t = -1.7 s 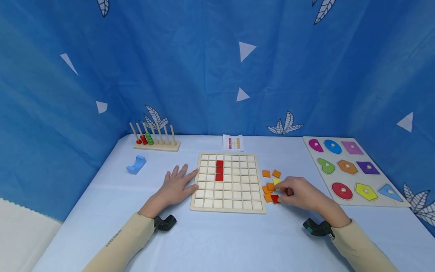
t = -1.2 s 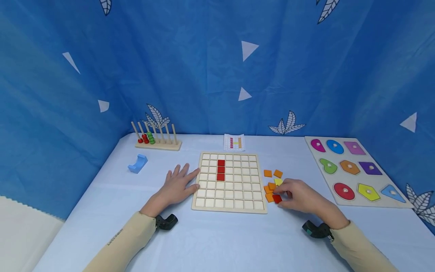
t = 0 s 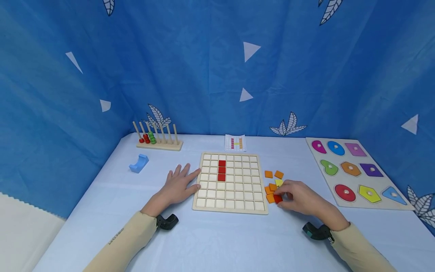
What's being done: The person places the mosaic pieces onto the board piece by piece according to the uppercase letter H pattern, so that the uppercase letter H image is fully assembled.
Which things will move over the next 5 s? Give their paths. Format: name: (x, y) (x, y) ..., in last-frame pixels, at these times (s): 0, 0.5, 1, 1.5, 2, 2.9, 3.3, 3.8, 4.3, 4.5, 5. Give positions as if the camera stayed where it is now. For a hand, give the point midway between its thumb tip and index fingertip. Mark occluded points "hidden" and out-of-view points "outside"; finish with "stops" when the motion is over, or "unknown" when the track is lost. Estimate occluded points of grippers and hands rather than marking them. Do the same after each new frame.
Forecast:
red square mosaic tile: (278, 198) (278, 196) (278, 194) (278, 195) (278, 195) (254, 185) (238, 186) (225, 185) stops
right hand: (276, 203) (276, 201) (276, 198) (275, 199) (275, 199) (252, 189) (235, 189) (222, 189) stops

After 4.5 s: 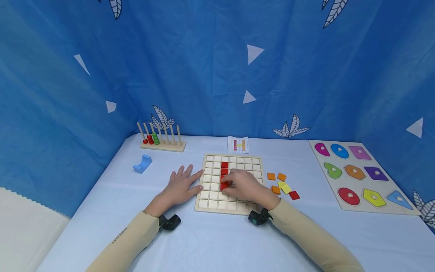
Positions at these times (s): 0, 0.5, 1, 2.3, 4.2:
right hand: (221, 189) (221, 189) (221, 189) (222, 189) (264, 182)

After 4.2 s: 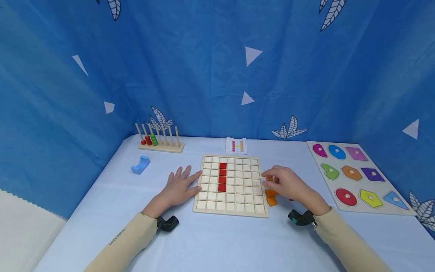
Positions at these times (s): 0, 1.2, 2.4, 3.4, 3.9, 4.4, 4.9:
right hand: (263, 182) (292, 196) (291, 199) (293, 196) stops

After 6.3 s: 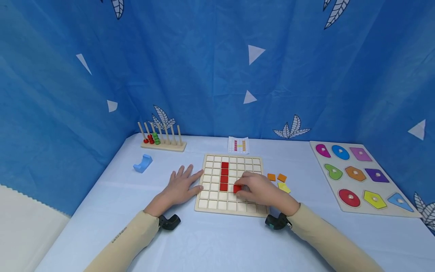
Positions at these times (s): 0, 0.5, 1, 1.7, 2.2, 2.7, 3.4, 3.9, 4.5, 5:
red square mosaic tile: (237, 189) (227, 192) (222, 195) stops
right hand: (235, 193) (224, 195) (220, 199) (221, 198) (222, 198) (222, 199) (225, 198) (243, 196) (271, 192) (283, 195)

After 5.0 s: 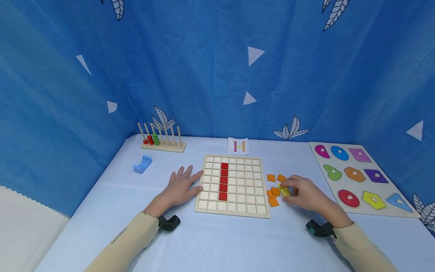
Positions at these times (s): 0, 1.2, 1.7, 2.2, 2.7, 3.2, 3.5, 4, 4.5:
yellow square mosaic tile: (285, 191) (287, 190) (287, 189) (288, 189) (289, 187) (288, 186) (286, 185) (269, 179) (249, 177)
right hand: (283, 195) (286, 193) (286, 193) (288, 193) (289, 192) (288, 190) (287, 188) (268, 183) (248, 180)

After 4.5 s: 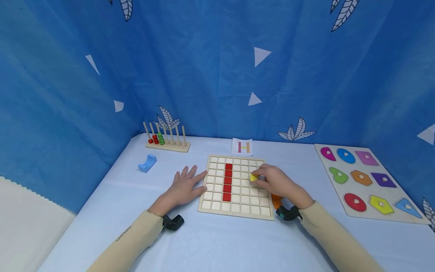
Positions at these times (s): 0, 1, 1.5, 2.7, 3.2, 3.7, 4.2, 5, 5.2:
yellow square mosaic tile: (254, 178) (238, 179) stops
right hand: (252, 181) (235, 183) (235, 183) (234, 184) (235, 184) (235, 184) (235, 184) (253, 182) (261, 183)

